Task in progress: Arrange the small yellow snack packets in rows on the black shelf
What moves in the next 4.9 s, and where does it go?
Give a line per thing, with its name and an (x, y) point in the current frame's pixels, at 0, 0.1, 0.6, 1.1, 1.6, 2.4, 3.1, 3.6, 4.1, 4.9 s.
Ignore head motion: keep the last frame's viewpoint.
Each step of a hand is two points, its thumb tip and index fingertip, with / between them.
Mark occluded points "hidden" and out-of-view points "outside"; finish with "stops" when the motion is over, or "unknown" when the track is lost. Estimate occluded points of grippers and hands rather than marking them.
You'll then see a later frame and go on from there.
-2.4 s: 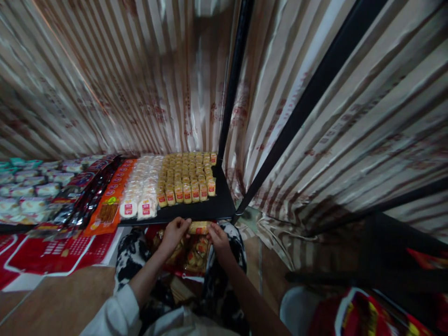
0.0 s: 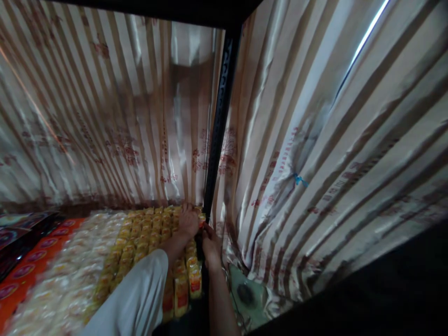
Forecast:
small yellow snack packet: hidden hidden hidden hidden hidden hidden hidden outside outside (183, 277)
left hand: (199, 217)/(199, 215) (199, 216)/(199, 214) (198, 213)/(200, 210) (202, 220)/(202, 218) (192, 329)/(203, 320) outside unknown

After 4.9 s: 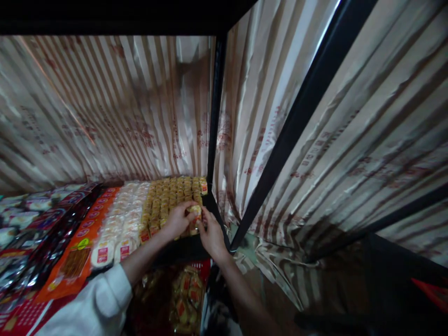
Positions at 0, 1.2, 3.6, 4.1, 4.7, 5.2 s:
small yellow snack packet: (195, 215) hidden (203, 191) stops
small yellow snack packet: hidden hidden hidden hidden (160, 287) (170, 276)
left hand: (195, 212)/(197, 205) (206, 185)/(208, 185) unknown
right hand: (199, 221)/(200, 206) (208, 194)/(207, 190) unknown

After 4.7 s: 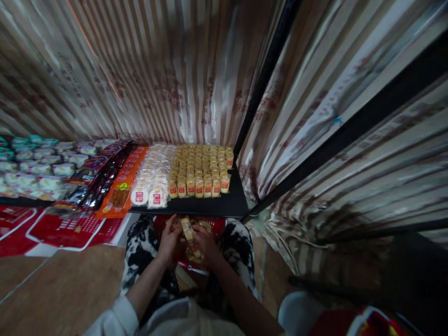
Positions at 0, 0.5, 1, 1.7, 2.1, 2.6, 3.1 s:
small yellow snack packet: (187, 229) (197, 222) (200, 220) (212, 207) (227, 180) (238, 160) (232, 167)
left hand: (183, 227)/(178, 217) (194, 220)/(192, 218) (195, 214)/(195, 213) (215, 202)/(211, 197) (228, 175)/(228, 167) (239, 159)/(244, 154) (233, 160)/(236, 159)
right hand: (192, 232)/(190, 228) (202, 232)/(200, 222) (208, 230)/(205, 220) (220, 212)/(220, 207) (236, 190)/(236, 182) (241, 172)/(241, 165) (236, 168)/(233, 165)

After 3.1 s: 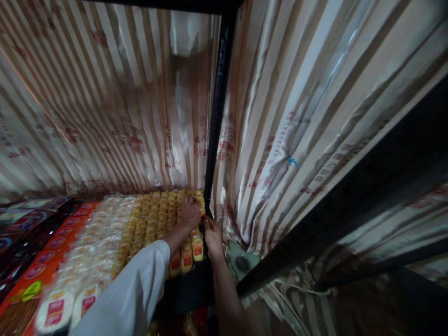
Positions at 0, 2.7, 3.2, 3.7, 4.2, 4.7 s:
left hand: (201, 211)/(203, 209) (139, 334)/(139, 328) outside/(146, 330) (137, 333)/(141, 329) outside outside

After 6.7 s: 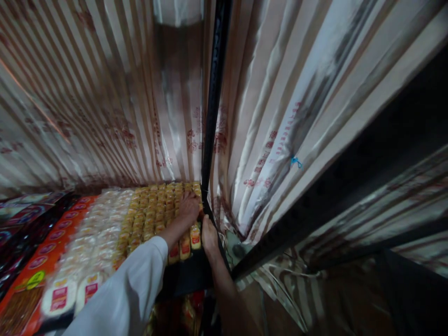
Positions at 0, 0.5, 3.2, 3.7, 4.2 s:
small yellow snack packet: hidden hidden (157, 308) (184, 247) (205, 206)
left hand: (199, 205)/(201, 206) (201, 213)/(205, 211) outside/(144, 315) (173, 261)/(176, 242) (201, 210)/(207, 201)

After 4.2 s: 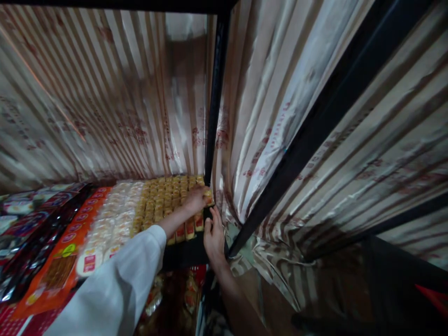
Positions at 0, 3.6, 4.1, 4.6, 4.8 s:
left hand: (205, 197)/(210, 190) (154, 306)/(153, 300) (152, 321)/(157, 306) (155, 316)/(156, 298) (162, 319)/(162, 301)

